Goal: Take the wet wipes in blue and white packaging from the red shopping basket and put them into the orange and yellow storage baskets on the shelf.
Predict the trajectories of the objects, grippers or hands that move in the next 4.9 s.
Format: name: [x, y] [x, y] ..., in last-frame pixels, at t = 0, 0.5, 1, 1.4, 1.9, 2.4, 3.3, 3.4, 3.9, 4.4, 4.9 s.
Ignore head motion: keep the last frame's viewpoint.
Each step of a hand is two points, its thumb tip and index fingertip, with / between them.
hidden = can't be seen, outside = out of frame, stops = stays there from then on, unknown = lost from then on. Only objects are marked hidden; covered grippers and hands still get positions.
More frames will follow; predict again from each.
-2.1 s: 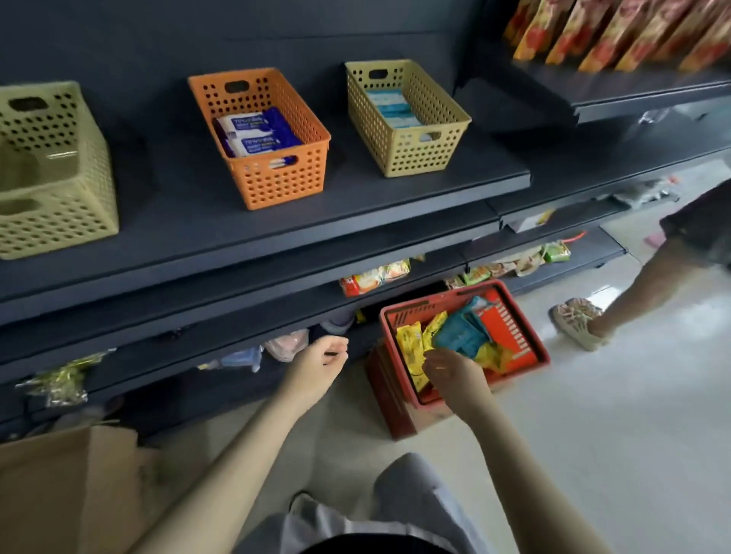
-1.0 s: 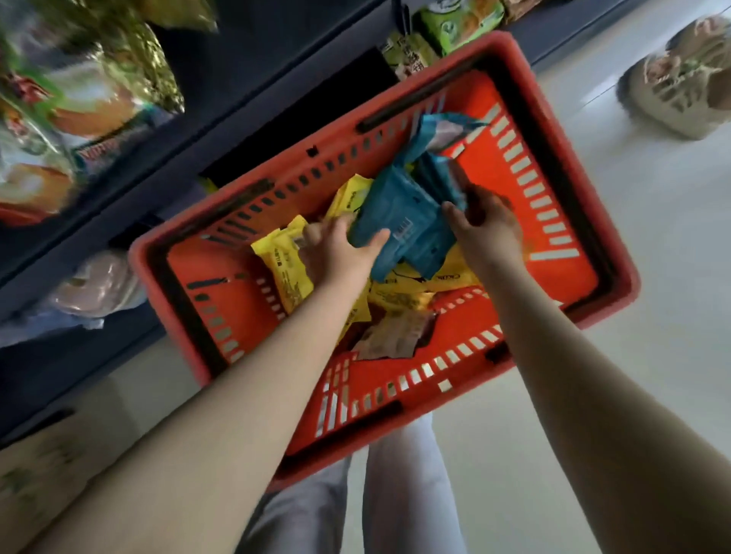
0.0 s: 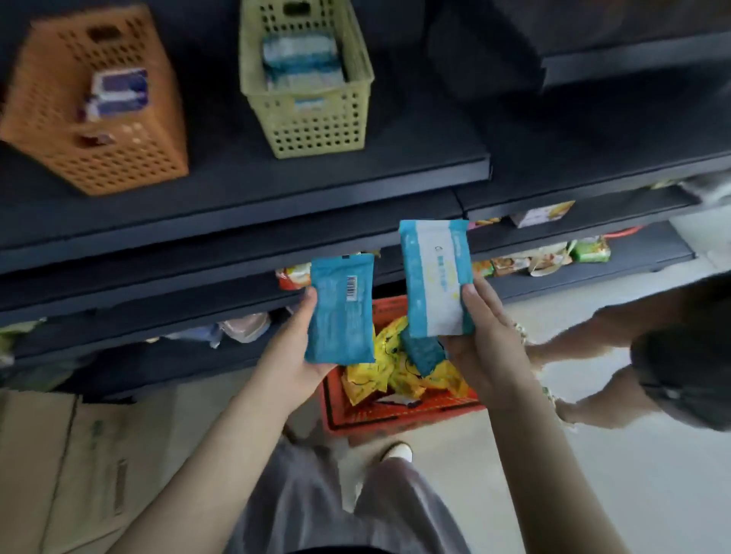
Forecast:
blue and white wet wipes pack: [342, 308] [49, 212] outside [154, 24] [179, 11] outside [299, 100] [300, 102] [298, 99] [290, 86] [290, 86]
blue and white wet wipes pack: [437, 278] [203, 168] [217, 30] [303, 23] [301, 71] stops
left hand: [314, 289]/[338, 293] [4, 183]/[101, 180] outside/[70, 60] [155, 6]/outside [175, 13]/outside outside [249, 21]/outside [250, 20]/outside [252, 24]/[248, 1] [159, 18]/outside [156, 333]/[178, 323]
right hand: [461, 287]/[450, 268] [184, 180]/[205, 157] [215, 20]/[239, 29] [309, 10]/[318, 5] [305, 57]/[309, 52] outside/[307, 10] [308, 100]/[317, 83] [309, 100]/[318, 83] [308, 97]/[310, 83] [250, 45]/[258, 27] [232, 380]/[234, 363]

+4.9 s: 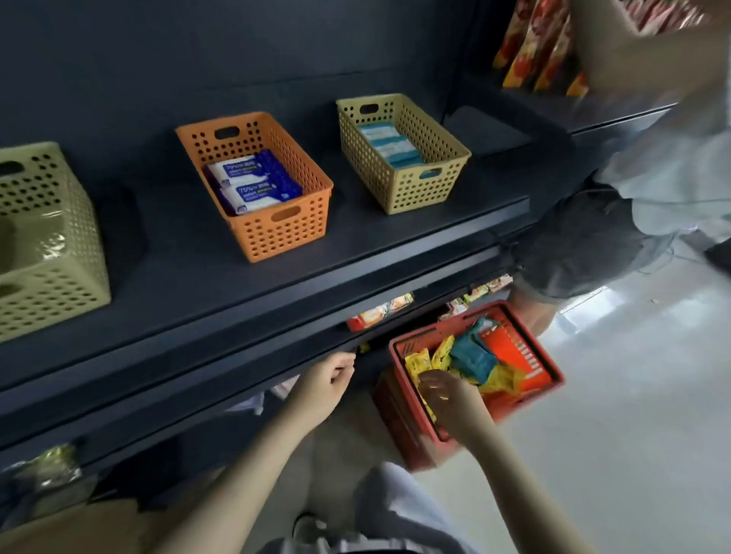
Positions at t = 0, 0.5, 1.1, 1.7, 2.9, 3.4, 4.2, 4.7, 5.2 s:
blue and white wet wipes pack: [471, 356] [471, 356] [471, 356] [471, 355] [400, 286] [317, 244] [328, 112] [325, 115] [352, 96]
blue and white wet wipes pack: hidden hidden [483, 341] [484, 343] [485, 264] [416, 201] [379, 117] [371, 130] [376, 125]
left hand: [349, 368]/[356, 358] [413, 393]/[413, 392] [465, 358]/[458, 364] [464, 358]/[459, 361] [409, 264]/[411, 274] [309, 225]/[317, 225] [318, 104]/[311, 105] [311, 104]/[307, 104] [342, 94]/[341, 98]
right hand: [427, 392]/[417, 380] [518, 404]/[512, 403] [493, 344]/[493, 342] [488, 347]/[484, 349] [488, 263]/[478, 257] [427, 208]/[429, 198] [381, 105]/[389, 104] [375, 129]/[377, 119] [371, 89]/[363, 107]

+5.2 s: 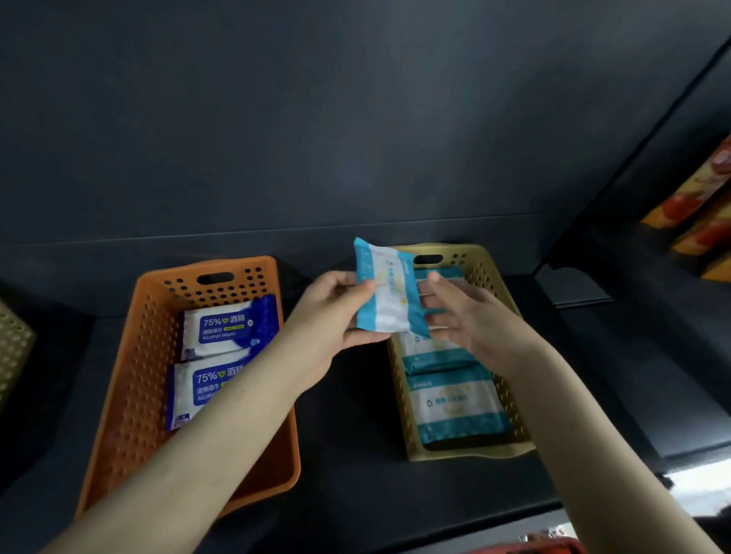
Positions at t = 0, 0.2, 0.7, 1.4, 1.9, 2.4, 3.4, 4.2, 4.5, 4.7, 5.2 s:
blue and white wet wipes pack: [388, 288] [445, 295] [440, 334] [443, 341] stops
left hand: [372, 283]/[372, 282] [400, 294]/[406, 288] [398, 327]/[398, 308] [386, 328]/[381, 308] outside outside outside outside outside outside unknown
right hand: [424, 276]/[408, 290] [450, 294]/[440, 287] [435, 326]/[409, 300] [448, 322]/[438, 294] outside outside outside outside outside outside outside

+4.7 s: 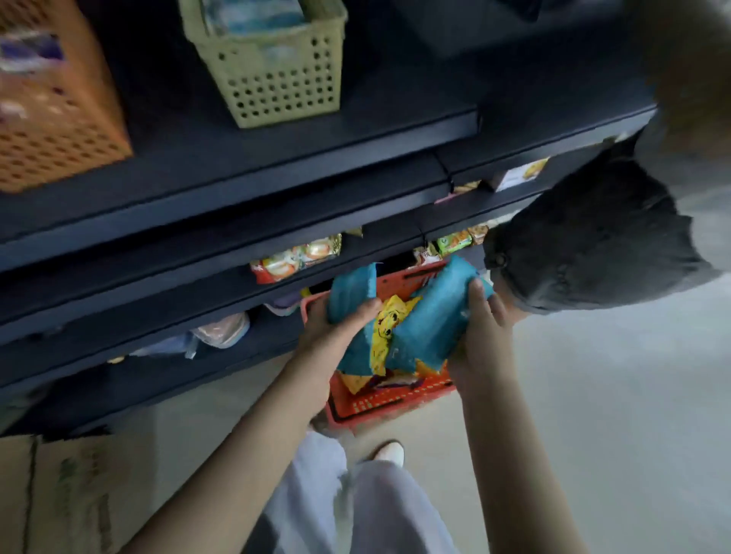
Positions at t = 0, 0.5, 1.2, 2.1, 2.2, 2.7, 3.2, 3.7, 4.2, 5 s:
blue and white wet wipes pack: [354, 318] outside outside outside outside outside outside outside outside outside
blue and white wet wipes pack: [440, 314] [104, 244] outside [246, 19] [248, 23] [247, 33] stops
left hand: [380, 301]/[362, 291] outside/[88, 193] outside outside outside outside outside outside outside [41, 169]/[56, 125]
right hand: [470, 278]/[458, 281] [123, 156]/[168, 194] outside/[15, 10] [281, 17]/outside [285, 20]/outside [281, 31]/[276, 15] outside outside outside [192, 172]/[213, 134]

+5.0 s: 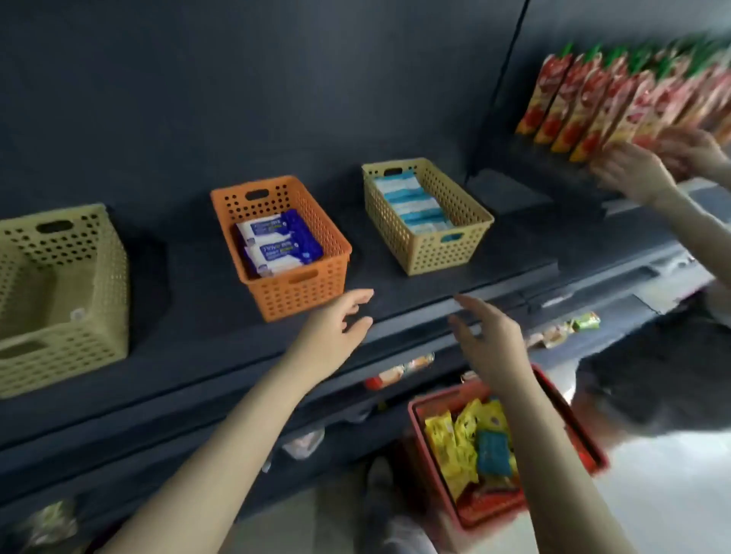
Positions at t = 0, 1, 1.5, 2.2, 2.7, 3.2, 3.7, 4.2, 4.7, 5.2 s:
blue and white wet wipes pack: [493, 452] [493, 452] [496, 454] [490, 461] [535, 417] [426, 356] [346, 266] [361, 204] [359, 196] [369, 200]
blue and white wet wipes pack: hidden [518, 392] [518, 392] [518, 399] [612, 372] [535, 297] [480, 226] [445, 191] [427, 209] [428, 222]
left hand: [368, 317]/[375, 291] [483, 478]/[478, 473] [500, 456]/[485, 450] [489, 449]/[483, 452] [521, 390]/[520, 401] [386, 325]/[418, 329] [328, 232]/[364, 244] [356, 189]/[359, 194] [350, 190]/[351, 188] [356, 188]/[350, 190]
right hand: [453, 318]/[456, 294] [559, 451]/[556, 446] [521, 396]/[520, 381] [529, 392]/[529, 395] [636, 370]/[621, 369] [540, 297]/[532, 292] [491, 224]/[495, 225] [446, 191]/[449, 186] [427, 213]/[426, 205] [425, 222]/[428, 200]

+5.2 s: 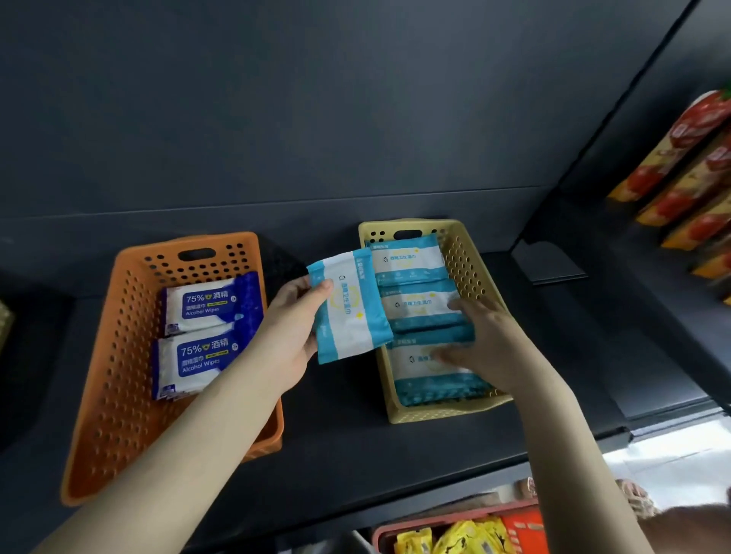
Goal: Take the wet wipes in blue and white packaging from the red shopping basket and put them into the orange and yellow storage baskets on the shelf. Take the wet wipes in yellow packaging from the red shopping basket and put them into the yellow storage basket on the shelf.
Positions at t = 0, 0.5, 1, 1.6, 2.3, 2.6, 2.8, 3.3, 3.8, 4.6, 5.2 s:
blue and white wet wipes pack: [348, 305] [403, 276] [420, 298] [414, 300] [422, 301] stops
yellow duck-print wet wipes pack: [457, 538] [457, 538] [457, 538] [457, 538] [457, 538] [457, 538] [457, 538] [457, 538] [454, 542] outside outside
left hand: [331, 283]/[327, 275] [371, 259]/[359, 262] [373, 294]/[370, 271] [373, 297]/[371, 274] outside outside outside outside [456, 548]/[437, 537] outside outside
right hand: [433, 349]/[446, 304] [429, 281]/[432, 274] [439, 283]/[441, 273] [415, 303]/[416, 282] outside outside outside outside outside outside outside

